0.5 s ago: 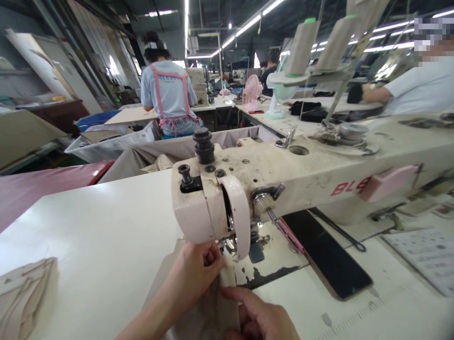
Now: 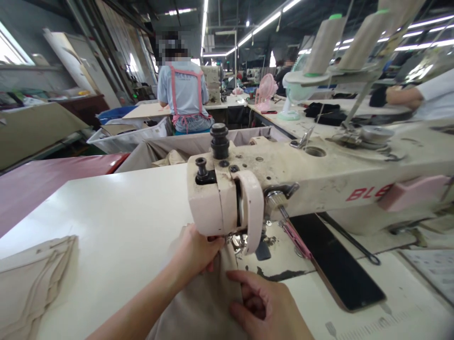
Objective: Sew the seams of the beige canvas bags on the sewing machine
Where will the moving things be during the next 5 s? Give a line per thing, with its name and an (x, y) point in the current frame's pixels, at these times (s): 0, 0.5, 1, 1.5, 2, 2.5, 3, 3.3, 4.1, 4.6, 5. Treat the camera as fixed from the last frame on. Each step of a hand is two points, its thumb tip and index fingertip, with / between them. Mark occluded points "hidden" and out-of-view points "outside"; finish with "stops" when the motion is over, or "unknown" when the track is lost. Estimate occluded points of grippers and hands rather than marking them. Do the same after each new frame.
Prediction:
beige canvas bag: (202, 300) (191, 283) (193, 277) (196, 284) (194, 285) (193, 289) (193, 288) (193, 289) (190, 253) (187, 226) (181, 231)
left hand: (220, 239)/(215, 255) (209, 315)/(222, 310) (219, 329)/(218, 299) (226, 332)/(231, 324) (221, 316)/(233, 321) outside/(238, 322) outside/(240, 327) (226, 339)/(239, 324) (215, 312)/(233, 292) (213, 260)/(227, 250) (206, 248)/(211, 239)
right hand: (235, 312)/(224, 281) (237, 331)/(225, 311) (239, 332)/(239, 283) (255, 329)/(246, 281) (241, 325)/(240, 292) (228, 330)/(227, 337) (234, 328)/outside (249, 339)/(241, 313) (248, 298)/(227, 288) (250, 290)/(227, 269) (259, 303)/(244, 260)

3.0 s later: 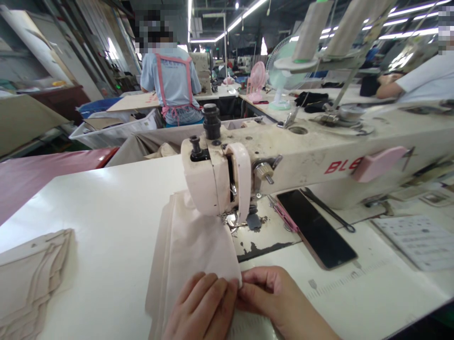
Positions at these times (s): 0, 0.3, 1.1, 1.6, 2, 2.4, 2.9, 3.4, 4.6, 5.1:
beige canvas bag: (193, 263) (193, 263) (188, 234) (183, 211) (178, 216) (175, 269) (174, 257) (174, 256) (165, 262) (161, 260)
left hand: (228, 300)/(236, 289) (224, 298)/(235, 286) (214, 281)/(230, 263) (210, 239)/(223, 229) (203, 230)/(207, 222) (204, 284)/(227, 260) (224, 242)/(231, 238) (226, 234)/(223, 241) (220, 225)/(221, 230) (219, 230)/(218, 230)
right hand: (231, 289)/(232, 300) (244, 299)/(237, 279) (242, 266)/(223, 261) (244, 261)/(223, 245) (252, 269)/(238, 236) (234, 284)/(226, 269) (230, 253)/(234, 250) (233, 256)/(238, 258) (238, 260)/(222, 233) (240, 256)/(220, 239)

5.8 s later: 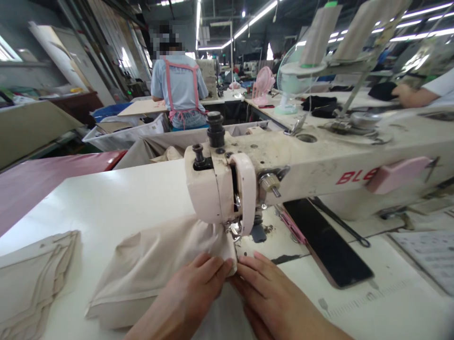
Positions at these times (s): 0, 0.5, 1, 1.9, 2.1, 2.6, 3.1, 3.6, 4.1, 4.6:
beige canvas bag: (165, 269) (163, 250) (161, 250) (160, 252) stops
right hand: (251, 301)/(224, 278) (252, 265)/(223, 246) (251, 264)/(228, 248) (252, 264)/(229, 245) (253, 262)/(230, 245) (253, 262)/(230, 247) (262, 263)/(238, 251) (262, 260)/(233, 241) (259, 257)/(231, 241) (257, 256)/(230, 238)

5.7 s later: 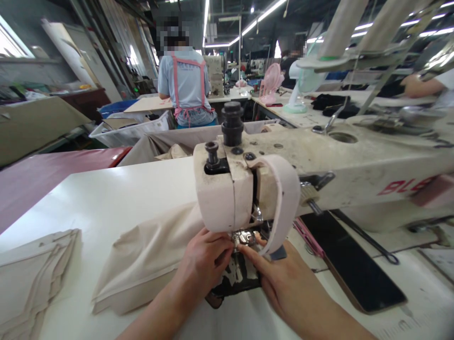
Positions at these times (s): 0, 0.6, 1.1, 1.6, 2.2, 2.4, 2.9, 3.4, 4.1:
beige canvas bag: (160, 257) (159, 255) (157, 259) (157, 260) outside outside outside outside outside
left hand: (229, 247)/(233, 255) (224, 234)/(227, 242) (225, 235)/(228, 242) (224, 236)/(225, 241) (203, 305)/(205, 296) (203, 338)/(218, 304) (200, 328)/(205, 311) outside outside
right hand: (267, 268)/(238, 247) (269, 271)/(242, 253) (270, 271)/(242, 253) (270, 271)/(243, 253) outside/(224, 285) outside/(218, 290) outside/(217, 314) outside outside

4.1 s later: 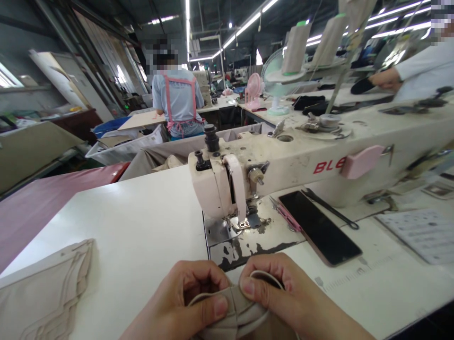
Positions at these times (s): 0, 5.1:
beige canvas bag: (234, 316) (198, 304)
right hand: (240, 287)/(248, 304) (215, 305)/(212, 305)

